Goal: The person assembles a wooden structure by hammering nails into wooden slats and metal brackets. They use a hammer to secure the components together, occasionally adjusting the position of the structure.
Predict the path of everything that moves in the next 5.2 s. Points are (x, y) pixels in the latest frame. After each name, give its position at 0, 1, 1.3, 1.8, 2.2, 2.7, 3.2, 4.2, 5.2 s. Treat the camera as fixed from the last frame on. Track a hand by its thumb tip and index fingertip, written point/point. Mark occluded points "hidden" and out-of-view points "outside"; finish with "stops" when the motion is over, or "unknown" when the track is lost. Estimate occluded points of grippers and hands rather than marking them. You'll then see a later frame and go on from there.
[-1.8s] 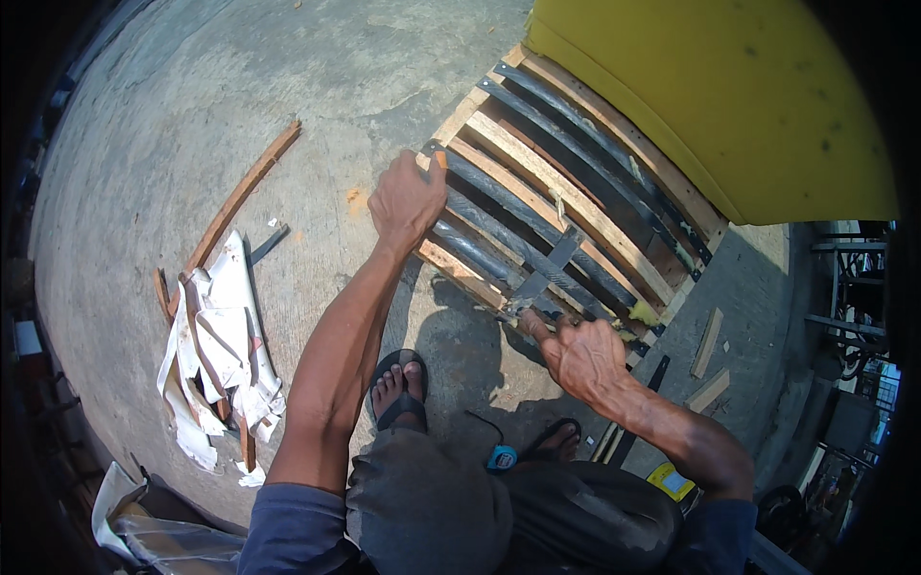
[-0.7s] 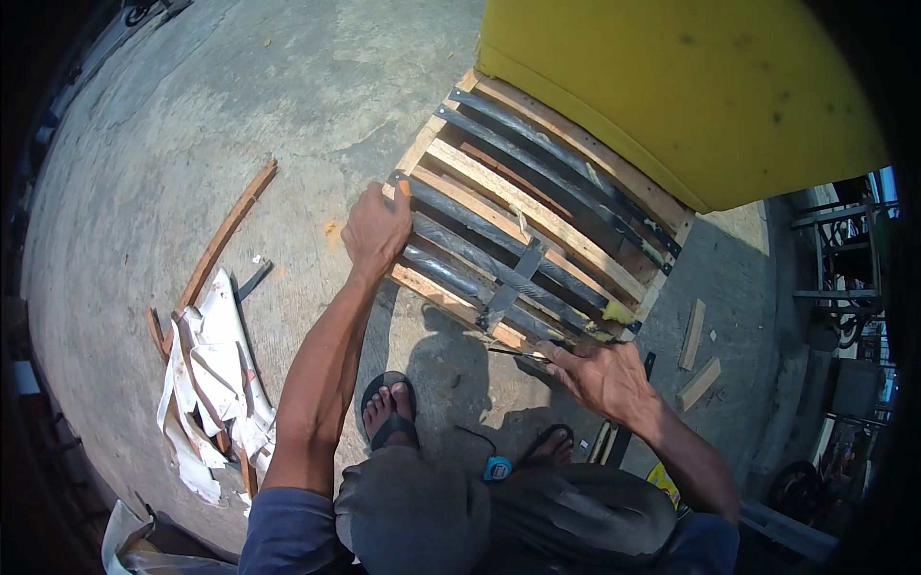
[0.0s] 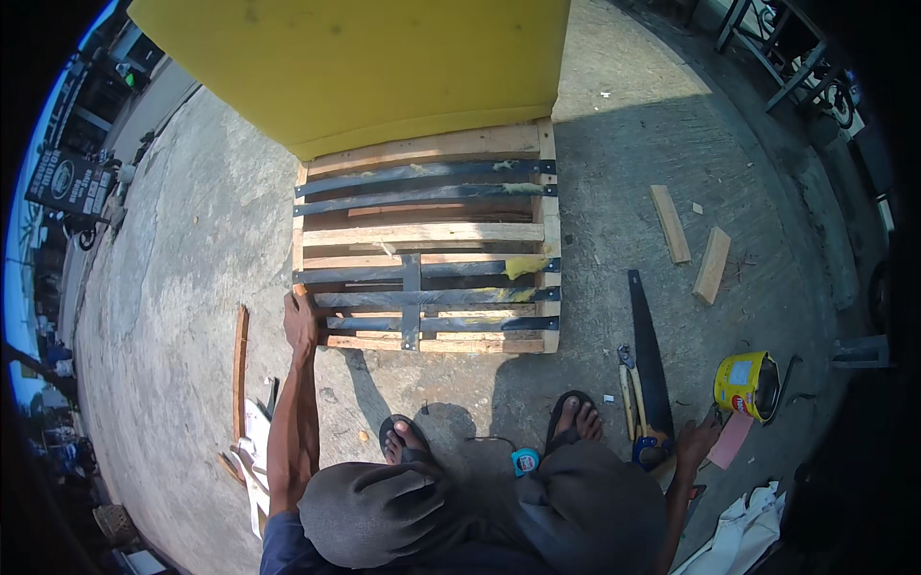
short black rubber strap: (272, 397) (280, 393) (258, 393) (422, 351) (439, 344) (465, 351) (467, 344) (484, 321) (473, 298)
pale yellow utility knife: (711, 420) hidden hidden (702, 446) stops
left hand: (299, 286)/(300, 290) (290, 393)/(282, 391) (255, 381)/(271, 387) (433, 335)/(443, 335) (447, 336)/(455, 338) (469, 345)/(465, 362) (457, 339)/(454, 349) (461, 318)/(459, 323) (467, 283)/(482, 286)
right hand: (693, 425)/(711, 412) (640, 356)/(638, 337) (650, 378)/(653, 361) (646, 410)/(664, 397) (639, 414)/(649, 405) (638, 419)/(646, 407) (620, 395)/(629, 376) (642, 443)/(648, 432) (628, 443)/(648, 426)

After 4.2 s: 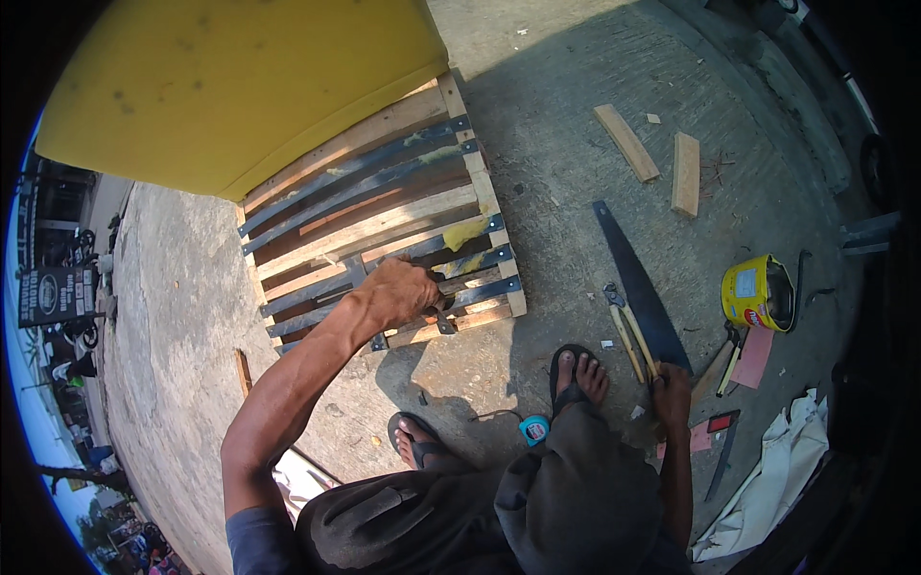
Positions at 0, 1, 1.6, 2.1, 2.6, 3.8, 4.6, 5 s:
short black rubber strap: (439, 302) (424, 282) (424, 273) (441, 271) (439, 275) (448, 276) (449, 271) (455, 282)
claw hammer with wooden handle: (714, 369) (714, 369) (715, 365) (686, 338) (514, 248) (479, 255) (488, 248) (478, 260)
left hand: (423, 303)/(424, 309) (418, 267)/(435, 265) (417, 256)/(432, 262) (436, 258)/(448, 262) (426, 255)/(443, 257) (440, 247)/(452, 257) (446, 249)/(459, 259) (448, 255)/(460, 264)
right hand: (659, 381)/(663, 367) (644, 384)/(661, 361) (678, 394)/(693, 390) (665, 387)/(682, 372) (546, 304)/(552, 260) (524, 288)/(505, 246) (520, 294)/(508, 248) (521, 298)/(503, 253)

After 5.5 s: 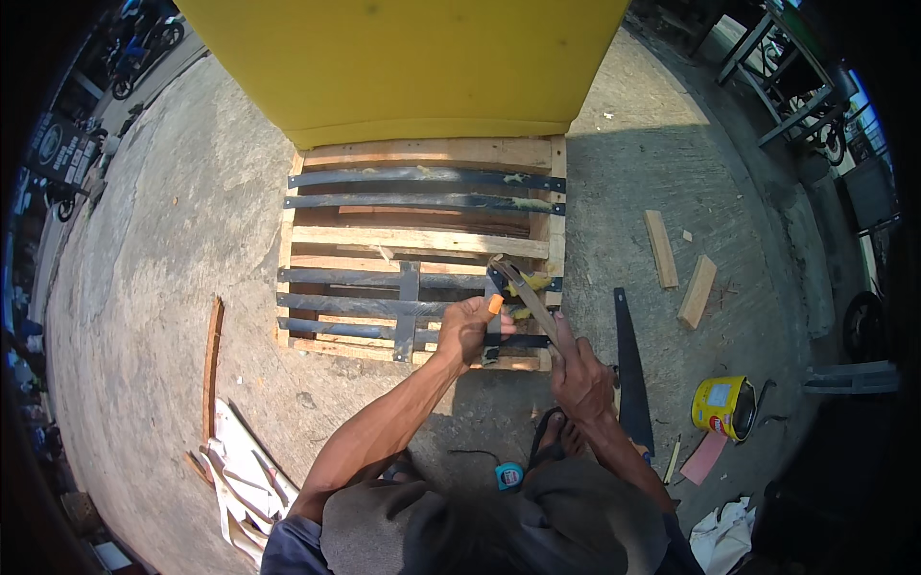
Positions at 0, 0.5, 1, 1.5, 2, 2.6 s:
short black rubber strap: (494, 316) (492, 320) (494, 311) (486, 307) (459, 296) (490, 302)
claw hammer with wooden handle: (535, 308) (536, 313) (545, 307) (561, 374) (588, 436) (588, 436)
pale yellow utility knife: (672, 461) (672, 461) (672, 461) (672, 461) (672, 461) (657, 393)
left hand: (497, 297)/(502, 308) (499, 296)/(505, 310) (499, 297)/(503, 310) (487, 299)/(489, 316) (465, 252)/(464, 264) (498, 357)/(495, 318)
right hand: (558, 351)/(566, 309) (557, 351)/(559, 312) (556, 348)/(562, 310) (561, 409)/(569, 385) (632, 473)/(639, 466) (653, 411)/(658, 398)

